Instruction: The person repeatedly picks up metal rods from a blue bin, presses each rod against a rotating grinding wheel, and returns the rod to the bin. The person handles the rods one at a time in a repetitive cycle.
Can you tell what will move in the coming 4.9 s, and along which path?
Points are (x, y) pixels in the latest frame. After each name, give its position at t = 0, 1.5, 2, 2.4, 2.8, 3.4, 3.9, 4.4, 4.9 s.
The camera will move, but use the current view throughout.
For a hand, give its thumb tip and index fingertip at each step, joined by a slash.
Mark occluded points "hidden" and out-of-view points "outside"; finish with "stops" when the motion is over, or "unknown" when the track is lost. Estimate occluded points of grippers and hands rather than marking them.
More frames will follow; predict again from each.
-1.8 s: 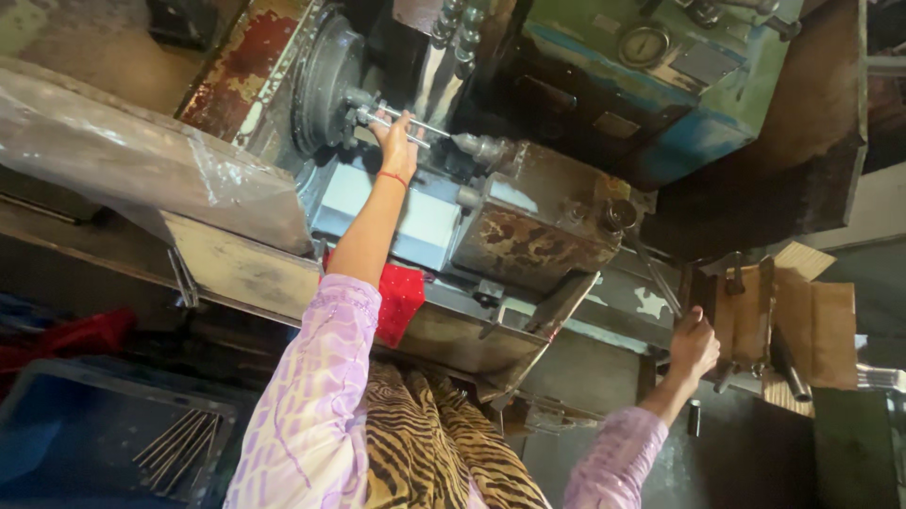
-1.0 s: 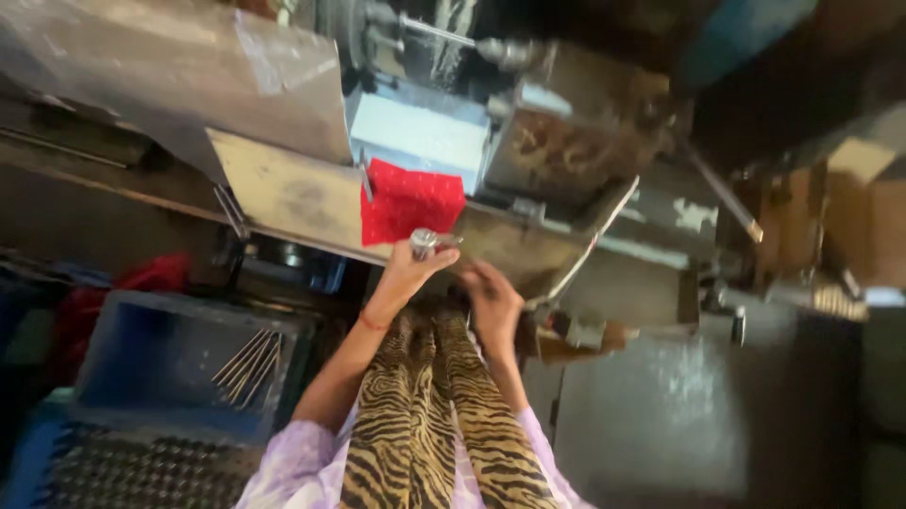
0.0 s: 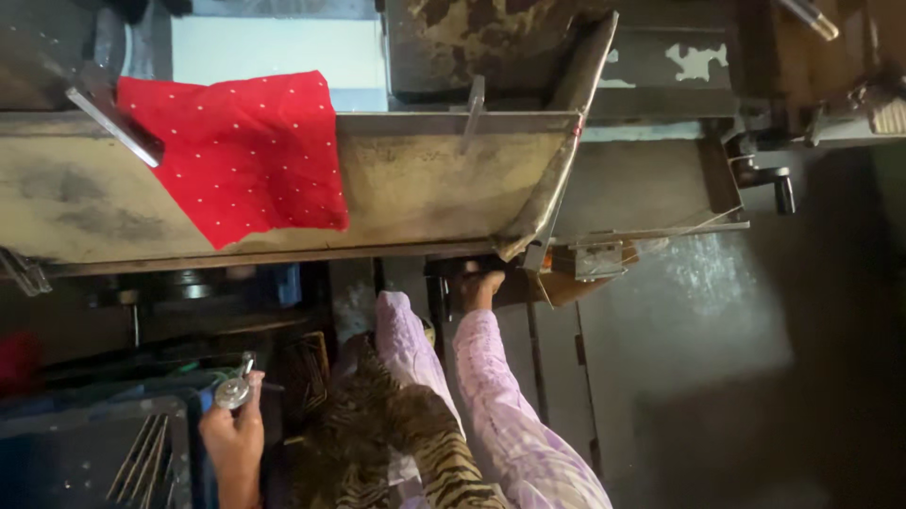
steel rod: (231, 399) (263, 344) (262, 330) (312, 293) (314, 316) outside outside outside (156, 473)
ring-shaped metal driving clamp: (232, 392) (265, 337) (265, 318) (318, 280) (320, 296) outside outside outside (36, 421)
small metal clamp key: hidden hidden hidden hidden (418, 323) (150, 487) outside outside (142, 410)
left hand: (256, 380)/(252, 373) (283, 331)/(280, 326) (282, 308)/(278, 309) (338, 277)/(327, 265) (338, 298)/(320, 271) (87, 495)/outside outside outside (181, 489)/(187, 473)
right hand: (513, 256)/(492, 246) (492, 241)/(466, 238) (623, 262)/(608, 253) (564, 272)/(551, 278) (366, 290)/(343, 268) (150, 468)/(162, 482) outside outside (101, 421)/(115, 394)

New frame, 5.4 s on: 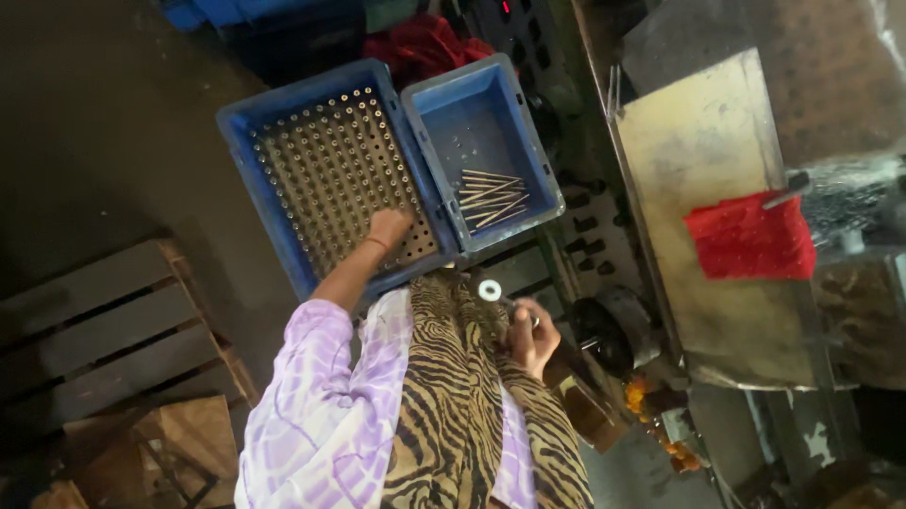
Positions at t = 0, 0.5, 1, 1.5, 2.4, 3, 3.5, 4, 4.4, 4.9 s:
steel rod: hidden hidden (523, 259) (623, 321) (584, 347) (666, 405) (687, 411) (662, 367) (573, 302) (509, 209)
ring-shaped metal driving clamp: (490, 290) (402, 252) (582, 287) (632, 326) (636, 342) (669, 400) (692, 409) (666, 362) (617, 294) (539, 177)
small metal clamp key: (527, 317) (436, 273) (601, 328) (640, 373) (634, 381) (656, 431) (676, 450) (661, 401) (623, 342) (680, 296)
left hand: (408, 214)/(407, 218) (404, 219)/(401, 219) (542, 261)/(557, 246) (630, 343)/(642, 324) (645, 368)/(636, 361) (686, 439)/(681, 417) (701, 437)/(696, 428) (685, 393)/(672, 384) (622, 300)/(617, 297) (542, 167)/(515, 182)
right hand: (523, 311)/(518, 303) (429, 264)/(428, 256) (601, 323)/(599, 311) (644, 368)/(646, 358) (632, 378)/(636, 384) (660, 435)/(666, 438) (659, 465)/(662, 465) (653, 414)/(648, 427) (618, 344)/(614, 354) (679, 275)/(684, 277)

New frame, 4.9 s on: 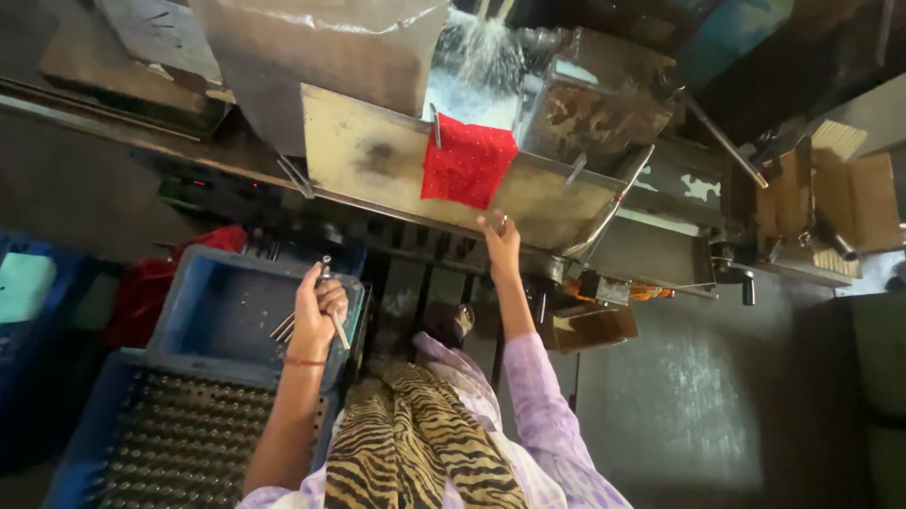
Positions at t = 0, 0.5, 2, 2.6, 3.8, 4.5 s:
steel rod: hidden hidden (481, 27) (492, 45) (464, 30) (468, 30)
steel rod: (334, 314) (442, 201) (487, 64) (499, 58) (481, 29) (482, 27)
ring-shaped metal driving clamp: (324, 271) (452, 157) (465, 35) (476, 25) (453, 17) (453, 16)
ring-shaped metal driving clamp: hidden hidden (451, 13) (478, 17) (440, 24) (440, 25)
small metal clamp key: (501, 222) (518, 201) hidden hidden hidden hidden
left hand: (317, 264)/(314, 294) (465, 155)/(461, 158) (486, 19)/(474, 14) (500, 9)/(492, 8) (476, 11)/(450, 5) (476, 9)/(449, 6)
right hand: (482, 214)/(489, 208) (505, 207)/(509, 200) (764, 151)/(753, 179) (768, 153)/(757, 173) (765, 153)/(752, 178) (744, 180)/(751, 184)

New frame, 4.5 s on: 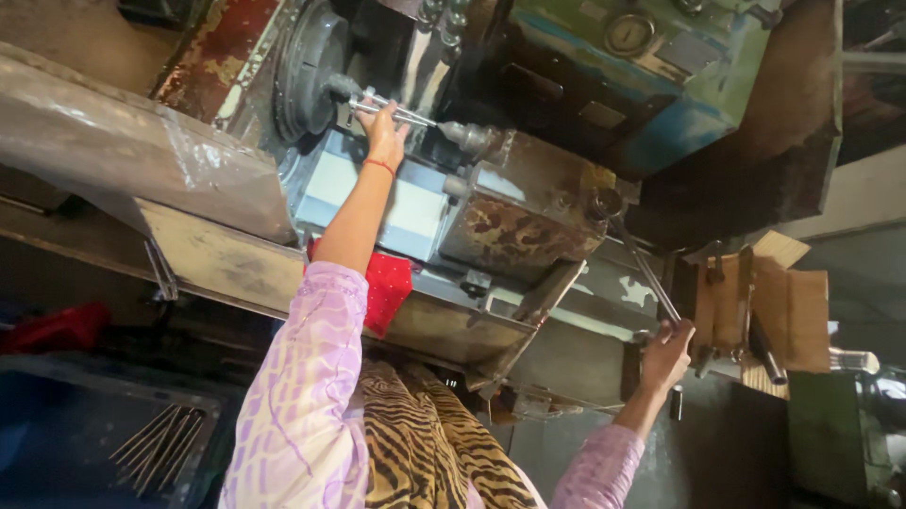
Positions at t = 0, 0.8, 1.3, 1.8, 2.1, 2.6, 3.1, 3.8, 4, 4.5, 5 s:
steel rod: (388, 115) (386, 118) (376, 222) (172, 378) (198, 379) (176, 461) (175, 476) (185, 477) (208, 462) (159, 390) (164, 404)
ring-shaped metal driving clamp: (355, 105) (353, 104) (369, 176) (200, 345) (168, 368) (128, 468) (108, 479) (108, 502) (143, 487) (85, 411) (154, 398)
small metal gauge: hidden hidden hidden (489, 282) (363, 328) (189, 463) (198, 475) (223, 464) (236, 446) (425, 324) hidden
left hand: (396, 94)/(368, 83) (387, 82)/(366, 81) (389, 193)/(393, 201) (220, 340)/(199, 358) (151, 355)/(164, 336) (132, 473)/(145, 453) (95, 462)/(110, 441) outside/(134, 488) (134, 503)/(162, 482) (60, 400)/(79, 394) (178, 396)/(175, 397)
right hand: (672, 318)/(679, 319) (661, 344)/(682, 347) (546, 413)/(536, 414) (479, 273)/(498, 283) (361, 328)/(351, 324) (179, 460)/(194, 463) (189, 468)/(193, 468) (212, 457)/(230, 455) (228, 431)/(250, 438) (417, 325)/(411, 313) (382, 332)/(378, 325)

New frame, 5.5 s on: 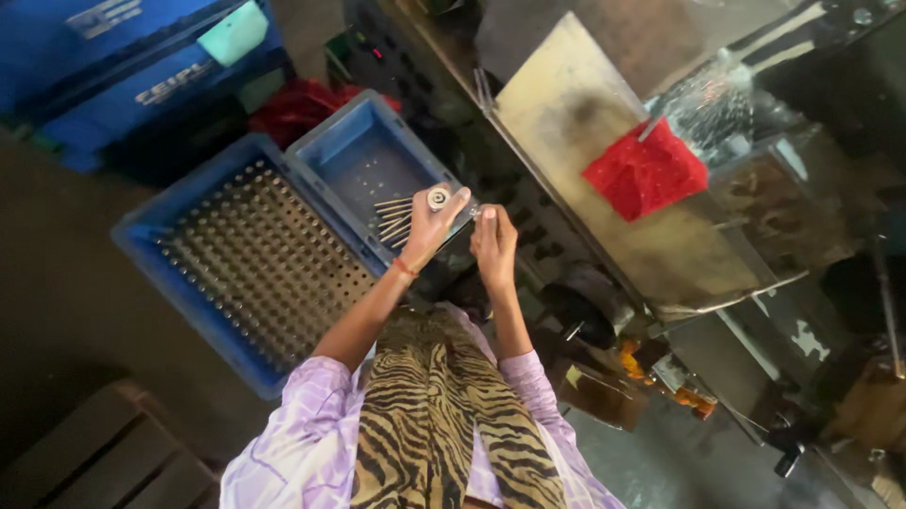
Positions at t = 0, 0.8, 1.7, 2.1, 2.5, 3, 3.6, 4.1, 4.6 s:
steel rod: (437, 201) (419, 228) (424, 238) hidden hidden hidden hidden hidden hidden
steel rod: hidden hidden (343, 245) (445, 237) (459, 248) (463, 229) (490, 256) (503, 274) (605, 217)
ring-shaped metal driving clamp: (439, 198) (505, 166) (503, 244) (460, 220) (467, 243) (472, 224) (497, 252) (535, 246) (610, 215)
small metal clamp key: (480, 213) (540, 203) (537, 276) (495, 245) (498, 259) (505, 260) (525, 285) (564, 297) (625, 267)
left hand: (465, 190)/(456, 209) (446, 223)/(442, 222) (348, 233)/(339, 233) (452, 241)/(457, 208) (478, 252)/(476, 228) (496, 239)/(487, 237) (522, 270)/(513, 258) (554, 262)/(547, 258) (639, 228)/(629, 228)
right hand: (491, 209)/(478, 217) (532, 196)/(532, 190) (529, 268)/(531, 261) (495, 245)/(491, 236) (509, 261)/(498, 255) (509, 260)/(503, 268) (523, 284)/(526, 281) (547, 315)/(566, 317) (615, 269)/(627, 287)

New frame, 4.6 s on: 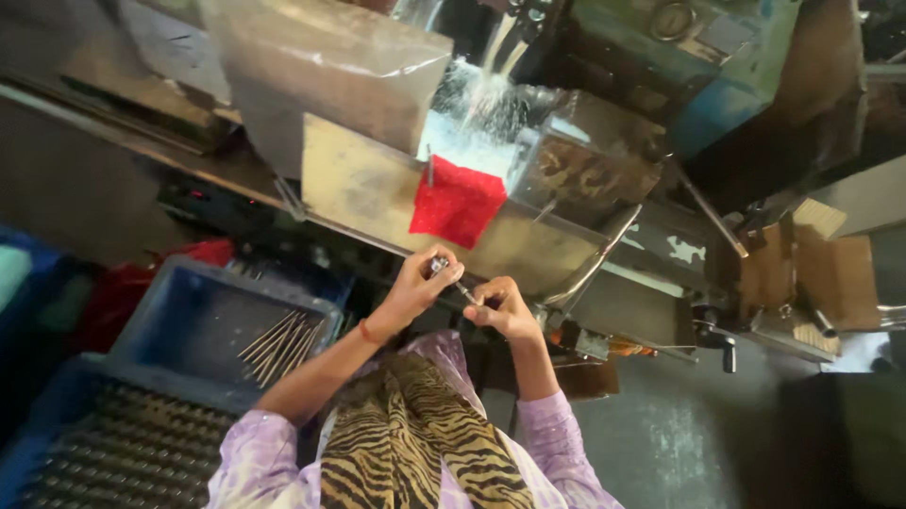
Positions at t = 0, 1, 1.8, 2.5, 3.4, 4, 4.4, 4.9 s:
long steel tailstock lever: (711, 212) (698, 211) (700, 205) (698, 199) (705, 199) (708, 206) stops
steel rod: hidden (475, 77) (489, 92) (484, 96) (474, 79) (491, 96) (382, 227) (252, 318)
steel rod: (432, 270) (485, 124) (493, 110) (490, 100) (485, 82) (488, 75) stops
ring-shaped metal driving clamp: hidden (456, 69) (481, 62) (461, 78) (450, 70) (481, 54) (375, 204) (223, 298)
ring-shaped metal driving clamp: (437, 264) (472, 91) (484, 73) (468, 79) (458, 68) (461, 62) (461, 62) hidden
left hand: (464, 264)/(458, 267) (494, 79)/(485, 76) (502, 69)/(491, 60) (493, 80)/(473, 72) (483, 67)/(455, 59) (487, 58)/(495, 77) (364, 188)/(378, 203) (203, 293)/(227, 294)
right hand: (468, 307)/(491, 315) (739, 225)/(731, 241) (747, 228)/(737, 244) (749, 229)/(734, 246) (736, 239)/(734, 249) (589, 353)/(587, 351) (611, 319)/(614, 328) (598, 341)/(598, 352)

